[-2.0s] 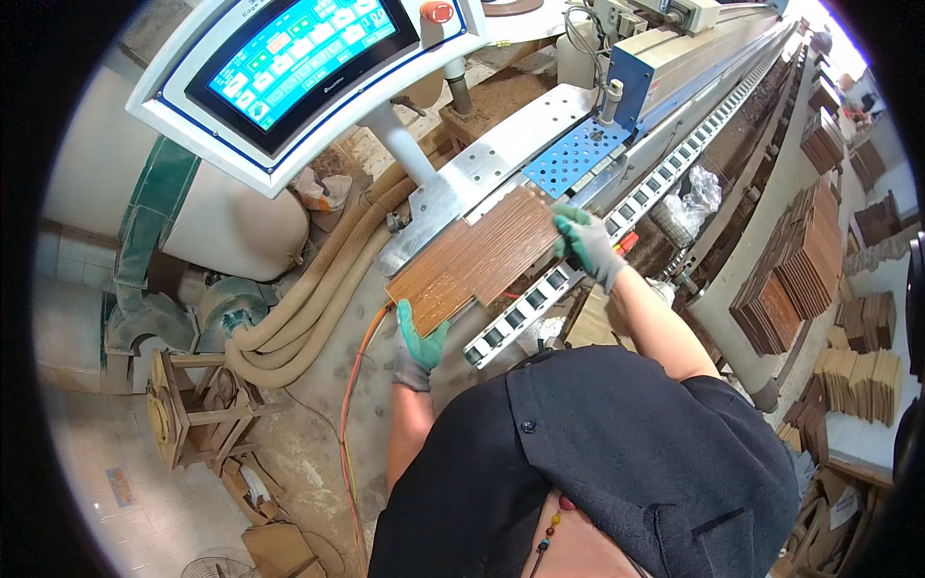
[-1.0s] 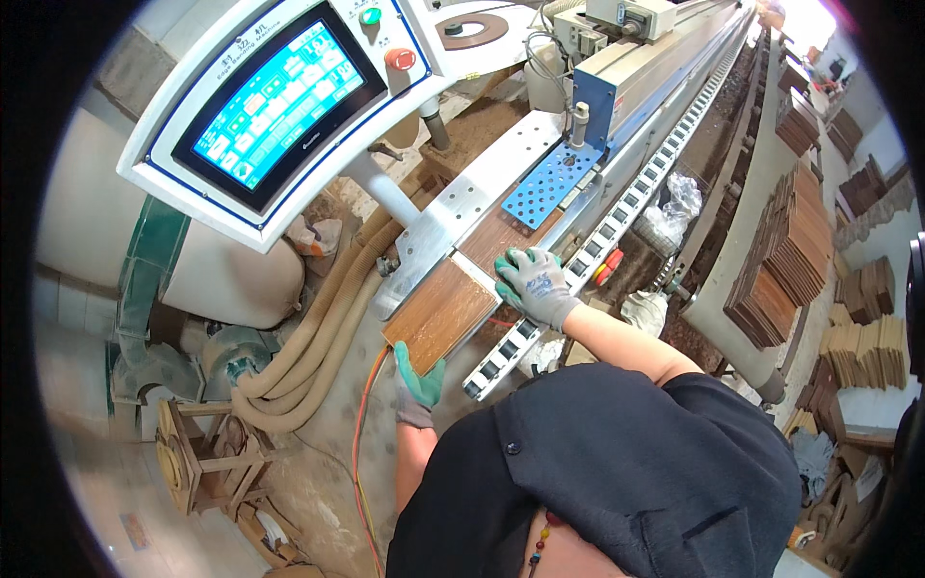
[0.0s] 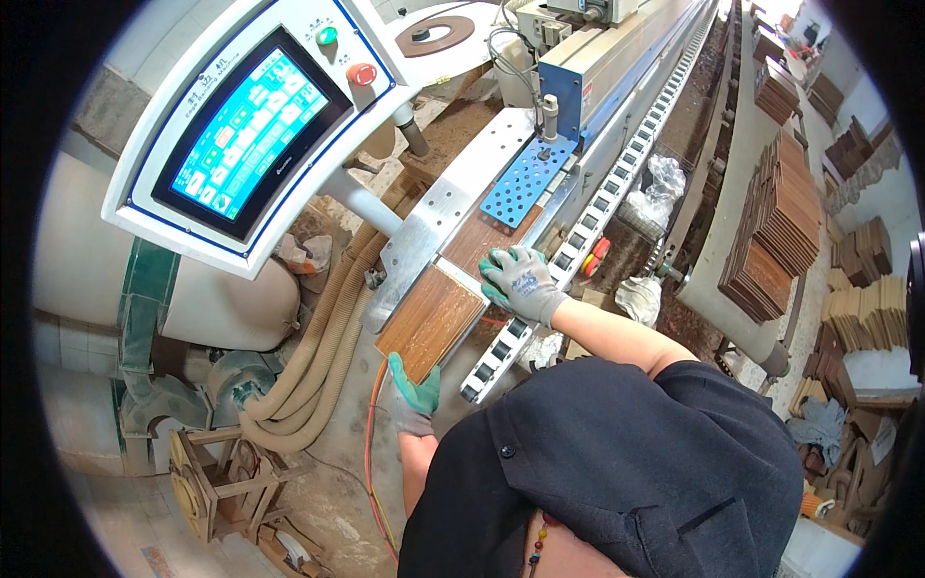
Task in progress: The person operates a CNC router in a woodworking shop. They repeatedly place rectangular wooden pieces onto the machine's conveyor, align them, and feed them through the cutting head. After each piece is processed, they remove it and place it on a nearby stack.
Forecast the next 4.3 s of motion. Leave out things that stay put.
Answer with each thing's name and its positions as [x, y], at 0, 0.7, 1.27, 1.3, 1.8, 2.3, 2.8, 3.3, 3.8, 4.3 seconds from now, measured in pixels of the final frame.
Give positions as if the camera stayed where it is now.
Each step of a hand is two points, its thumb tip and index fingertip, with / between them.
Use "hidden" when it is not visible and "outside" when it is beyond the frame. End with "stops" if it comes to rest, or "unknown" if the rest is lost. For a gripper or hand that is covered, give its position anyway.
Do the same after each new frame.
brown wooden board: [487, 243] [487, 241] [554, 182] [558, 177] hidden hidden hidden hidden hidden hidden
left hand: [435, 369]/[403, 348] [433, 370]/[402, 347] [409, 361]/[407, 349] [407, 361]/[408, 350] [441, 364]/[412, 345] [441, 365]/[411, 348] [442, 364]/[415, 347] [410, 362]/[414, 345] [436, 367]/[411, 348] [434, 367]/[411, 349]
right hand: [488, 288]/[487, 269] [489, 287]/[487, 268] [538, 214]/[539, 202] [541, 209]/[542, 197] [475, 295]/[475, 272] [541, 220]/[534, 208] [513, 270]/[509, 246] [490, 291]/[490, 269] stops

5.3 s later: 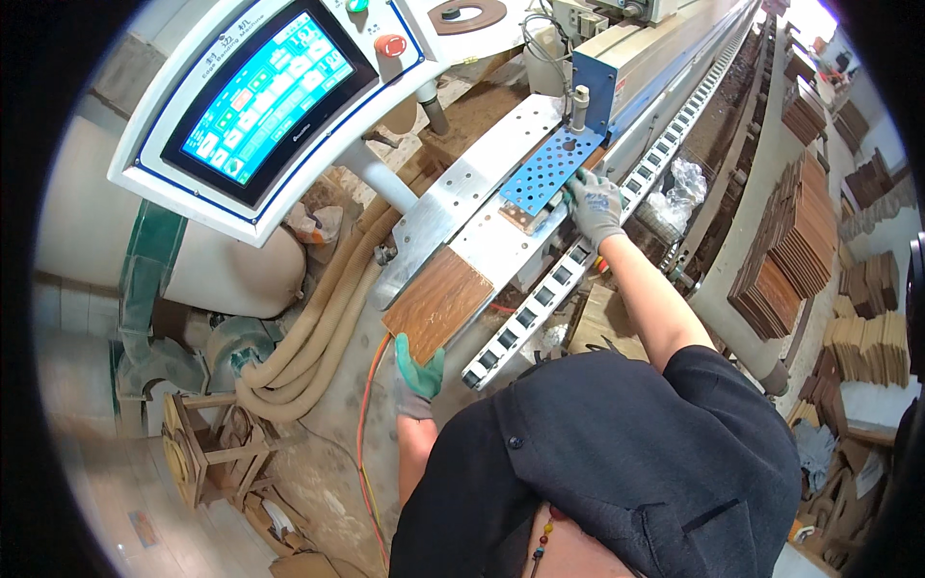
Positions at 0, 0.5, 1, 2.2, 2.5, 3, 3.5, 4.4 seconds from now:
right hand: [567, 194]/[569, 182] [492, 281]/[489, 254] [565, 203]/[560, 187] [500, 271]/[503, 257] [500, 271]/[503, 256] [501, 273]/[500, 256] [513, 263]/[509, 245] [492, 287]/[487, 255]

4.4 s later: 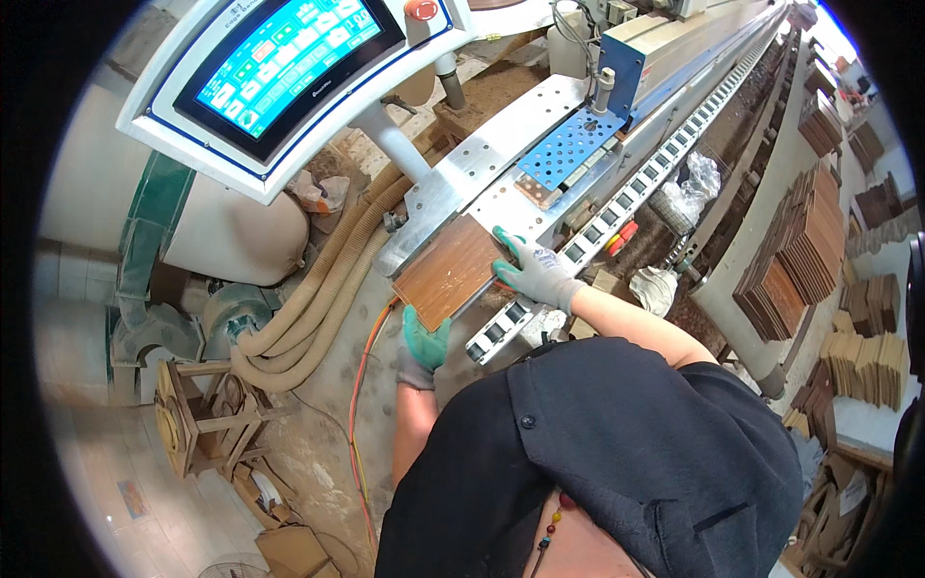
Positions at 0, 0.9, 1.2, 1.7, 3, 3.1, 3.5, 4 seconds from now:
brown wooden board: hidden [520, 200] [520, 199] [520, 197] [525, 197] [534, 187] [602, 150] hidden
left hand: [447, 321]/[432, 299] [447, 320]/[426, 303] [441, 318]/[409, 299] [447, 312]/[406, 294] [442, 316]/[402, 298] [442, 316]/[401, 298] [441, 316]/[403, 296] [461, 303]/[423, 278]
right hand: [502, 261]/[499, 228] [559, 204]/[560, 184] [518, 243]/[519, 223] [518, 241]/[520, 225] [523, 236]/[525, 220] [533, 224]/[537, 211] [583, 177]/[588, 172] [493, 287]/[483, 264]

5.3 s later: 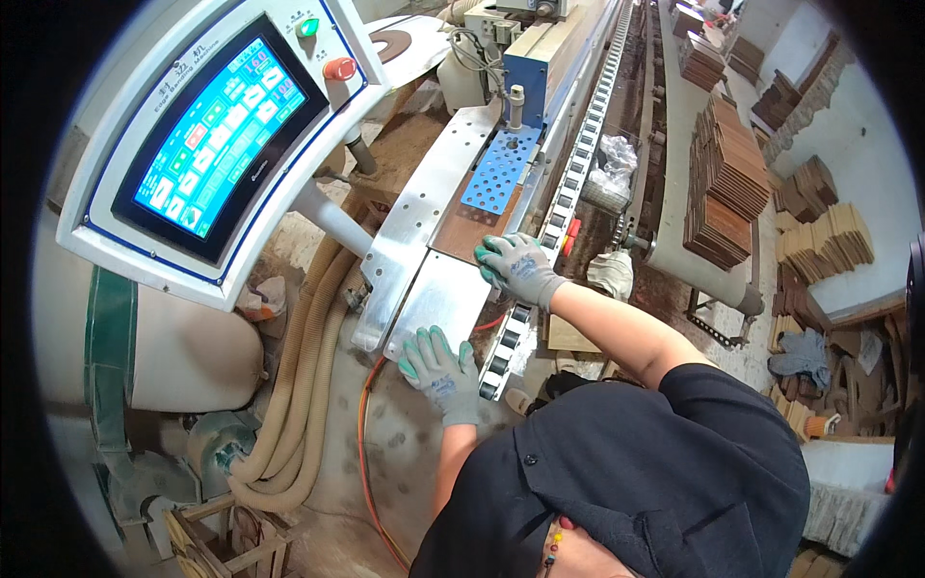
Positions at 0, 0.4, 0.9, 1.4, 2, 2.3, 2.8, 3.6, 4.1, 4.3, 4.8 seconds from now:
brown wood-grain boards: [474, 231] [472, 231] [471, 226] [469, 232] [508, 197] [523, 163] hidden hidden hidden hidden hidden
stack of brown wooden boards: [718, 231] [718, 231] [718, 231] [718, 231] [718, 231] [718, 231] [718, 231] [706, 241] [693, 238] [647, 223] [452, 357]
left hand: [466, 348]/[431, 330] [465, 345]/[432, 329] [463, 348]/[430, 331] [458, 350]/[424, 334] [453, 351]/[419, 336] [450, 354]/[418, 338] [599, 258]/[592, 247] [687, 224]/[684, 236] [662, 240]/[655, 240] [607, 239]/[603, 230] [414, 415]/[415, 392]
right hand: [492, 272]/[482, 255] [493, 270]/[482, 254] [493, 270]/[482, 256] [483, 272]/[477, 259] [496, 241]/[493, 229] [515, 197]/[510, 189] [693, 227]/[697, 216] [716, 272]/[721, 271] [719, 253]/[712, 244] [676, 226]/[661, 214] [498, 295]/[482, 286]

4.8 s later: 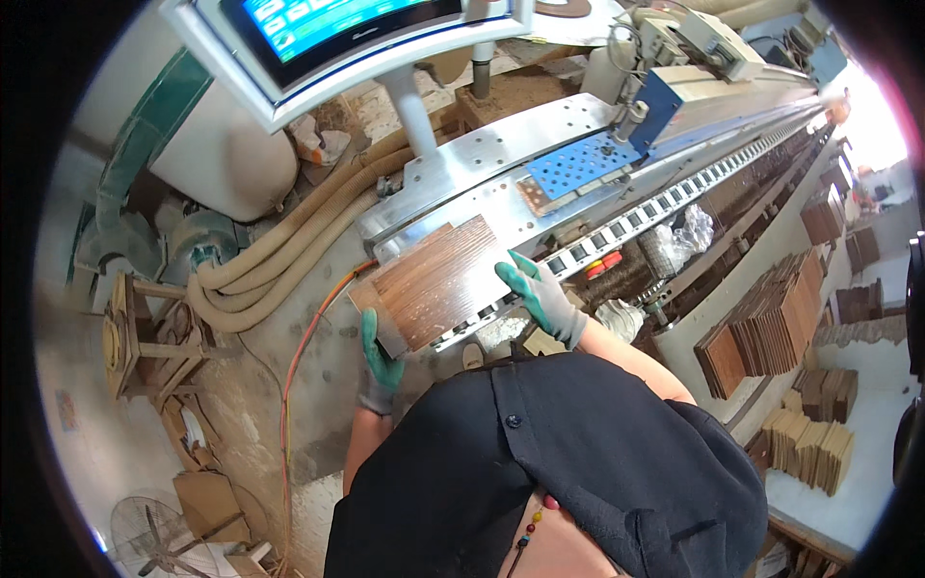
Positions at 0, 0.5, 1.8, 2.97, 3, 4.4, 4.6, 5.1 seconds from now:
stack of brown wooden boards: [426, 289] [403, 263] stops
brown wooden board: hidden [525, 206] [619, 173] hidden hidden hidden hidden hidden
brown wooden board: hidden hidden hidden [514, 200] [515, 199] [519, 201] [518, 201] [546, 192]
left hand: [366, 316]/[381, 299] [350, 274]/[375, 264] [350, 267]/[383, 260] [360, 272]/[381, 261] [359, 271]/[382, 261] [360, 276]/[379, 270] stops
right hand: [502, 265]/[497, 250] [579, 211]/[582, 194] [587, 191]/[596, 183] [575, 205]/[577, 187] [573, 208]/[576, 188] [501, 241]/[508, 230] [502, 243]/[507, 232] [534, 231]/[537, 218]

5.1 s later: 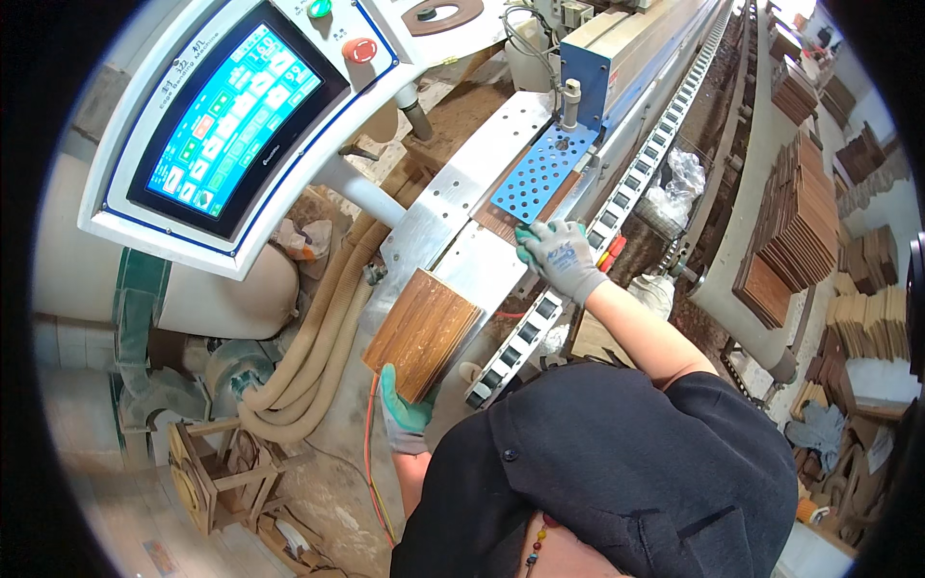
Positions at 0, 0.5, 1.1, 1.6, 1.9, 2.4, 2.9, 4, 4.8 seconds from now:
brown wooden board: [523, 211] [582, 167] hidden hidden hidden hidden hidden hidden hidden
brown wooden board: hidden hidden [472, 283] [498, 238] [497, 238] [497, 239] [496, 237] [517, 217] hidden
left hand: [386, 368]/[403, 351] [378, 368]/[403, 347] [406, 376]/[412, 354] [422, 379]/[415, 356] [396, 366]/[410, 352] [393, 363]/[408, 352] [393, 363]/[407, 352] [392, 363]/[406, 352] [385, 365]/[407, 347]
right hand: [529, 255]/[527, 240] [559, 206]/[565, 194] [526, 246]/[515, 234] [551, 224]/[552, 201] [516, 275]/[521, 252] [497, 288]/[495, 269] [500, 290]/[497, 275] [523, 263]/[517, 243] [486, 298]/[479, 261]

